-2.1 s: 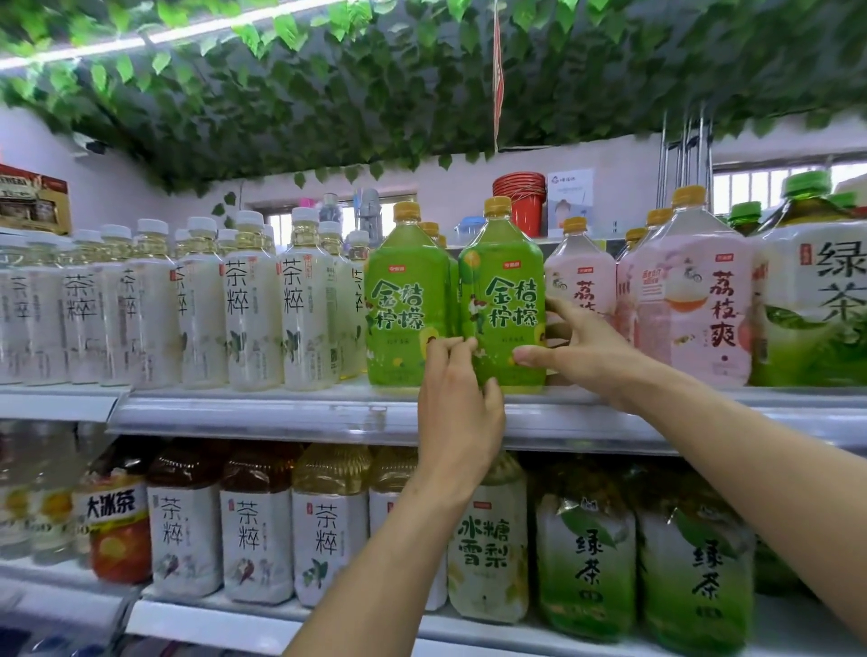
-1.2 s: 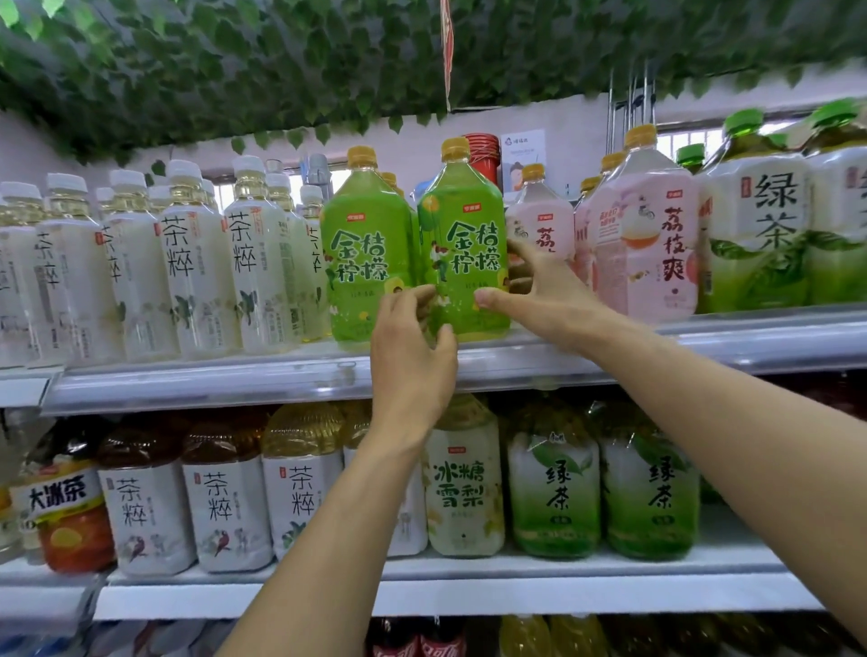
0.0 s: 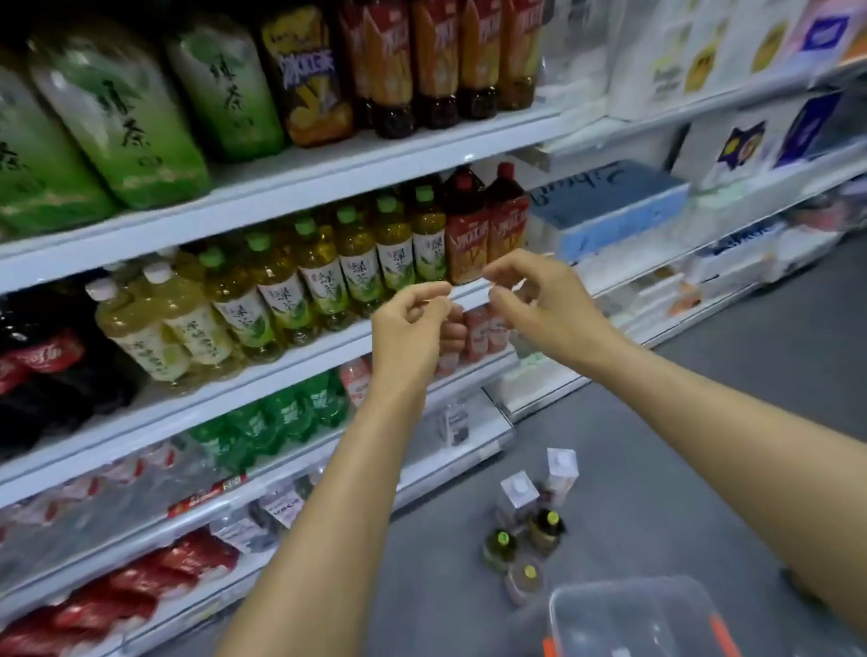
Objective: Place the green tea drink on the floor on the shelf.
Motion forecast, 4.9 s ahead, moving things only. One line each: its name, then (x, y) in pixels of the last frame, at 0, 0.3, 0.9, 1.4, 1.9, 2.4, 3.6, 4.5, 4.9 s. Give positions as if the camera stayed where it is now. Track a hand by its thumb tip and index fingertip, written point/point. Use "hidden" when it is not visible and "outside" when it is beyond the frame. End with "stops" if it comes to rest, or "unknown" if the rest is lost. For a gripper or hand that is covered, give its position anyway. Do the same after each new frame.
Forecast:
green tea bottle with green cap: (500, 549) (500, 549) (500, 549) (500, 549) (502, 548) (501, 548) (508, 524) (525, 418) (502, 339)
left hand: (441, 303)/(451, 290) (511, 387)/(518, 379) (510, 486)/(517, 482) (494, 545)/(501, 540) (491, 573)/(494, 529) (495, 563)/(503, 534) (504, 501)/(500, 503) (525, 377)/(508, 382) (494, 282)/(488, 292)
right hand: (493, 289)/(485, 280) (549, 380)/(540, 371) (556, 511)/(550, 510) (523, 559)/(522, 553) (499, 575)/(510, 543) (501, 561)/(509, 540) (503, 501)/(503, 499) (525, 377)/(516, 378) (504, 282)/(487, 288)

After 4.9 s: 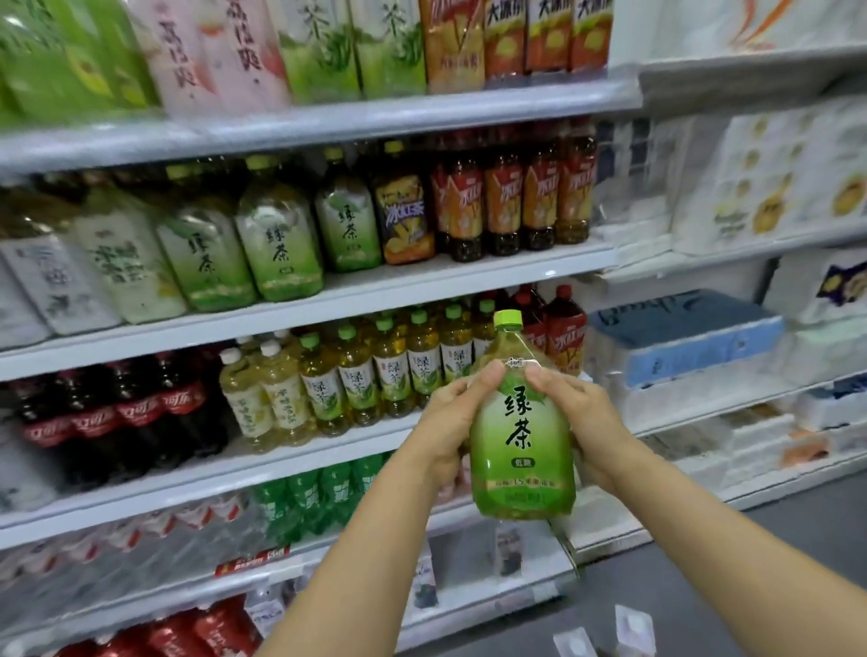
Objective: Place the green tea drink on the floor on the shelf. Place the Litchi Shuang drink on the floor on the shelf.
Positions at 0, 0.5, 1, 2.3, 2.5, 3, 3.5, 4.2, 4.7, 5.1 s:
green tea bottle with green cap: (519, 425) (475, 342) (437, 342) (385, 258) (377, 241) (364, 230) (362, 232) (355, 231) (353, 230) (346, 234)
left hand: (510, 371)/(514, 382) (455, 266)/(467, 302) (402, 286)/(415, 302) (356, 247)/(347, 234) (347, 233)/(336, 220) (338, 244)/(316, 212) (338, 265)/(324, 251) (344, 282)/(322, 261) (355, 281)/(320, 262) (350, 267)/(323, 258)
right hand: (519, 372)/(515, 380) (473, 270)/(469, 299) (422, 263)/(423, 300) (378, 234)/(394, 227) (372, 218)/(385, 210) (355, 209)/(372, 206) (354, 252)/(369, 220) (351, 247)/(366, 228) (355, 249)/(368, 245) (369, 253)/(380, 228)

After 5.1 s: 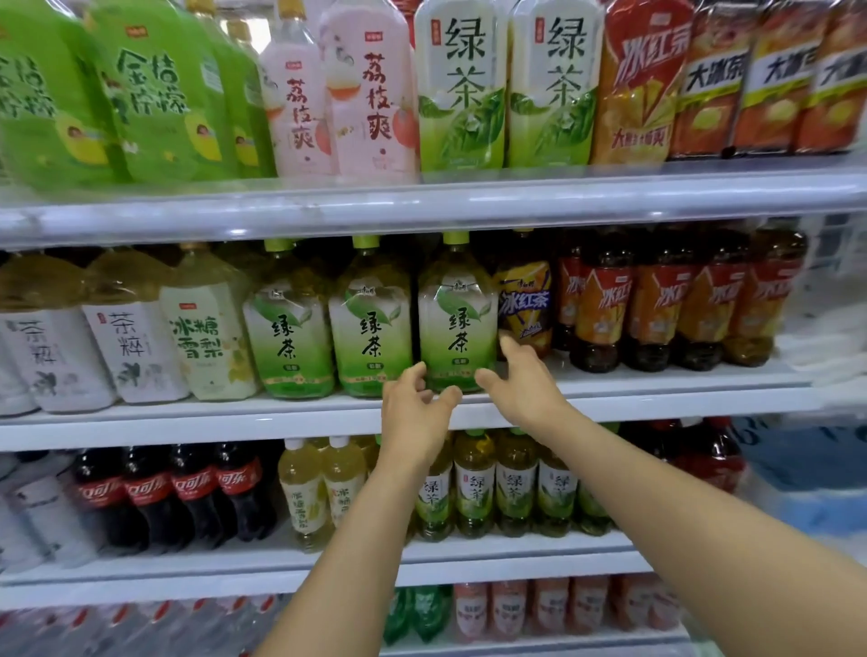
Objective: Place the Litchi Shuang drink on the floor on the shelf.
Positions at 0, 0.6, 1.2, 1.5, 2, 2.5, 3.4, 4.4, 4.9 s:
left hand: (457, 382)/(423, 359) (569, 478)/(567, 462) outside outside outside outside outside outside outside
right hand: (482, 365)/(497, 330) (621, 475)/(611, 449) outside outside outside outside outside outside outside

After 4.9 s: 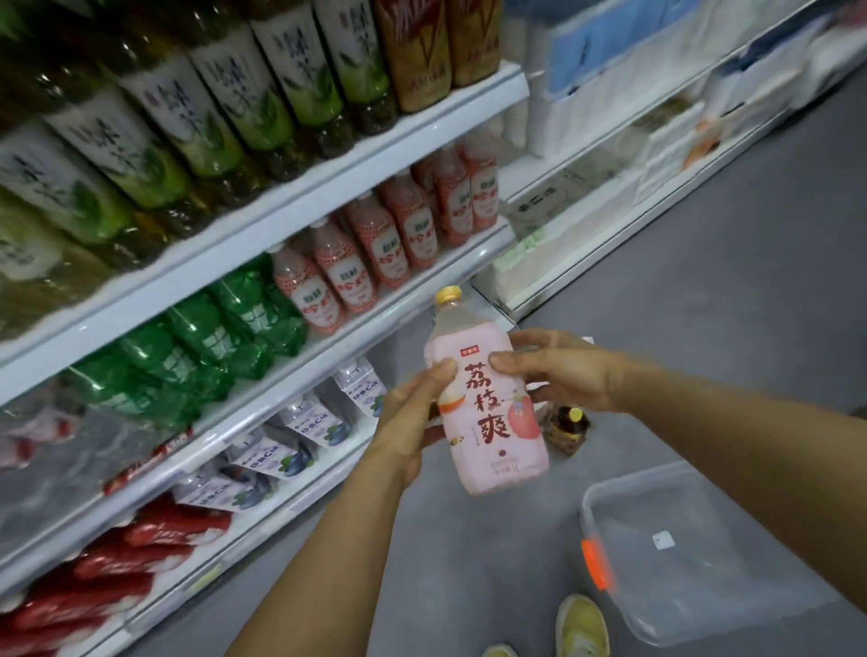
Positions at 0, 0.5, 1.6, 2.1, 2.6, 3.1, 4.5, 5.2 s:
pink Litchi Shuang drink bottle: (484, 400) (357, 391) hidden hidden hidden hidden hidden hidden
left hand: (455, 369)/(464, 379) (311, 281)/(335, 294) unknown
right hand: (493, 368)/(487, 352) (394, 273)/(426, 255) unknown

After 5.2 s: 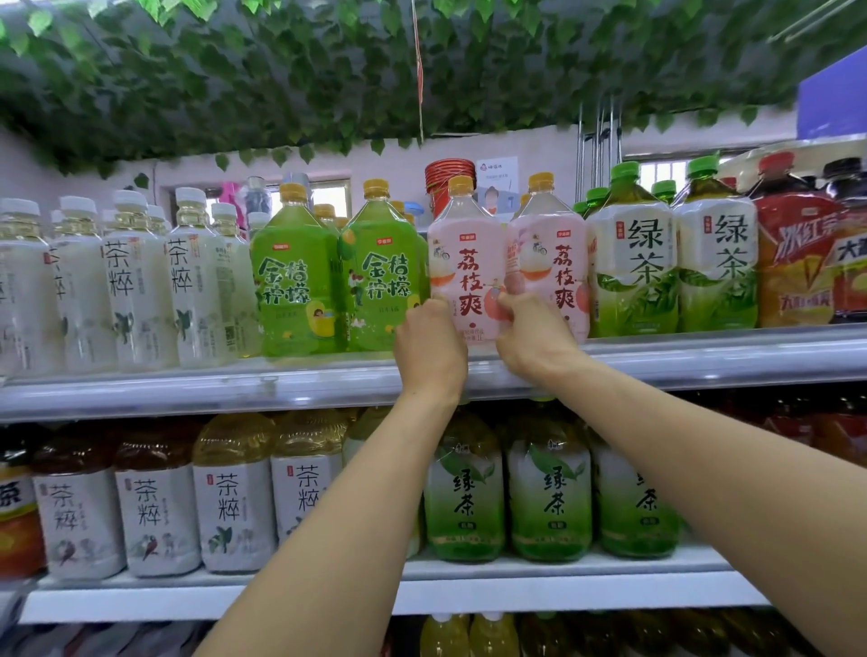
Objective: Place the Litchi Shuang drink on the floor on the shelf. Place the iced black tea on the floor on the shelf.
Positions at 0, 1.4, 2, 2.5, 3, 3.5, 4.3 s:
pink Litchi Shuang drink bottle: (467, 268) (536, 312) stops
left hand: (449, 324)/(448, 317) (864, 561)/outside outside outside outside outside outside
right hand: (509, 332)/(496, 307) outside outside outside outside outside outside

